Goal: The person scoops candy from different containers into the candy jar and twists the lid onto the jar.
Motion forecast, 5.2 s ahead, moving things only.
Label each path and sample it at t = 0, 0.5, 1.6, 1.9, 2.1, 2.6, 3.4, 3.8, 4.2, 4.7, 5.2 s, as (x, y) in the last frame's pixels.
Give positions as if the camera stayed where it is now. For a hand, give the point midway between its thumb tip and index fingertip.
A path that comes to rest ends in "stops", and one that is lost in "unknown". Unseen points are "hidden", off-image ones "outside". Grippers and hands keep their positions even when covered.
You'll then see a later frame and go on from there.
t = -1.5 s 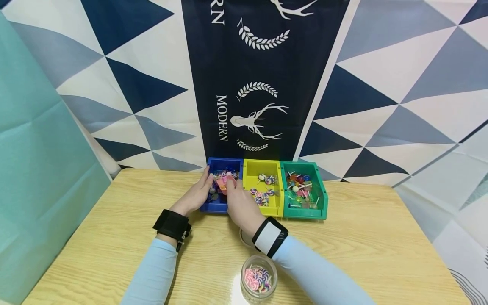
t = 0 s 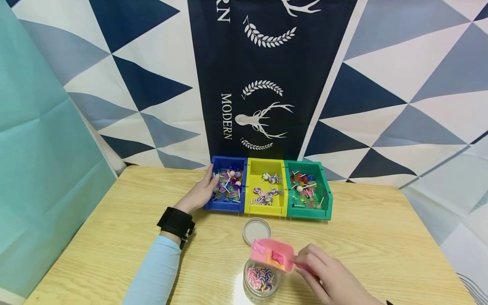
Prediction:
pink plastic scoop: (274, 254) (281, 267) (270, 221) (243, 198) (232, 198) (224, 192) (221, 185) hidden hidden hidden (226, 183)
right hand: (301, 267) (306, 275) (291, 223) (261, 200) (251, 196) (237, 187) (233, 200) (232, 193) (232, 184) (234, 184) (238, 189)

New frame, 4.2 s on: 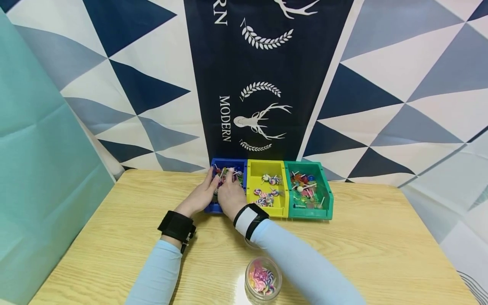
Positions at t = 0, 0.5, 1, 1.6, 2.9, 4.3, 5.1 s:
pink plastic scoop: hidden hidden (226, 185) (233, 183) (282, 269) (277, 218) (240, 171)
right hand: (232, 186) (234, 186) (238, 191) (245, 192) (307, 285) (303, 220) (258, 165)

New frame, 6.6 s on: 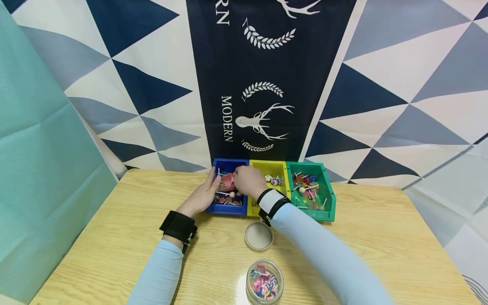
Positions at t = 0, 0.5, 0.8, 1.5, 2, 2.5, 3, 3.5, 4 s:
pink plastic scoop: (227, 182) (228, 187) (232, 185) (241, 175) (260, 199) (284, 245) (284, 265) (285, 262) (319, 201)
right hand: (242, 178) (250, 180) (256, 179) (268, 174) (289, 195) (310, 232) (308, 250) (309, 248) (346, 199)

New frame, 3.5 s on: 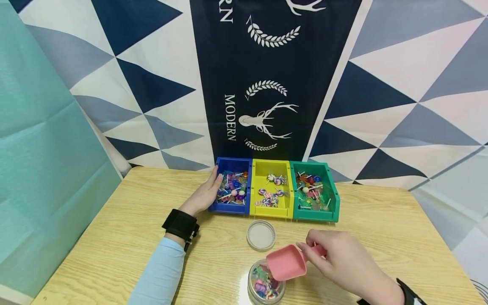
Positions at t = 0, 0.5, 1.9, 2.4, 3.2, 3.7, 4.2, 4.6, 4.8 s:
pink plastic scoop: (287, 263) (323, 202) (306, 188) (309, 192) (309, 194) (309, 195) (312, 196) (314, 193) (315, 192)
right hand: (312, 249) (350, 200) (326, 188) (329, 189) (330, 191) (333, 190) (338, 191) (344, 189) (346, 189)

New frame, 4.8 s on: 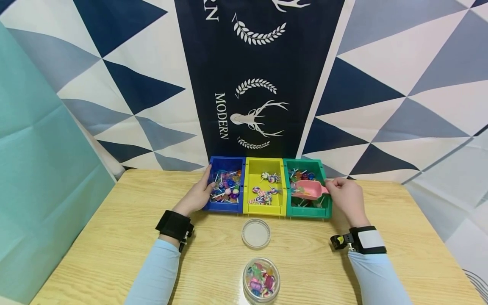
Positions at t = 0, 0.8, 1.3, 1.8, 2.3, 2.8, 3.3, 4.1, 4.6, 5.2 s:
pink plastic scoop: (308, 190) (315, 181) (311, 179) (292, 211) (274, 255) (272, 264) (276, 249) (317, 182) (316, 172) (307, 183)
right hand: (339, 187) (344, 182) (339, 181) (314, 195) (289, 230) (286, 242) (293, 227) (338, 183) (334, 178) (326, 182)

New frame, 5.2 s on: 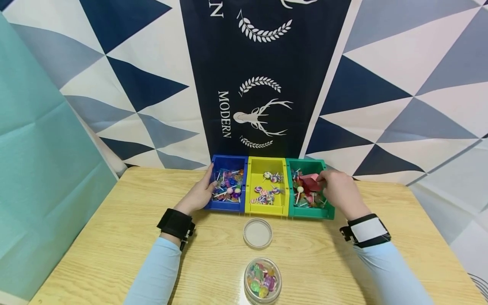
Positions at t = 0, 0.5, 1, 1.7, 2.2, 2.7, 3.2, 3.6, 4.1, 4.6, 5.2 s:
pink plastic scoop: (310, 183) (306, 187) (305, 184) (303, 188) (308, 188) (309, 190) (303, 193) (306, 189) (311, 186) (315, 184) (310, 184)
right hand: (329, 183) (326, 184) (321, 182) (322, 187) (331, 185) (331, 187) (321, 191) (326, 188) (336, 186) stops

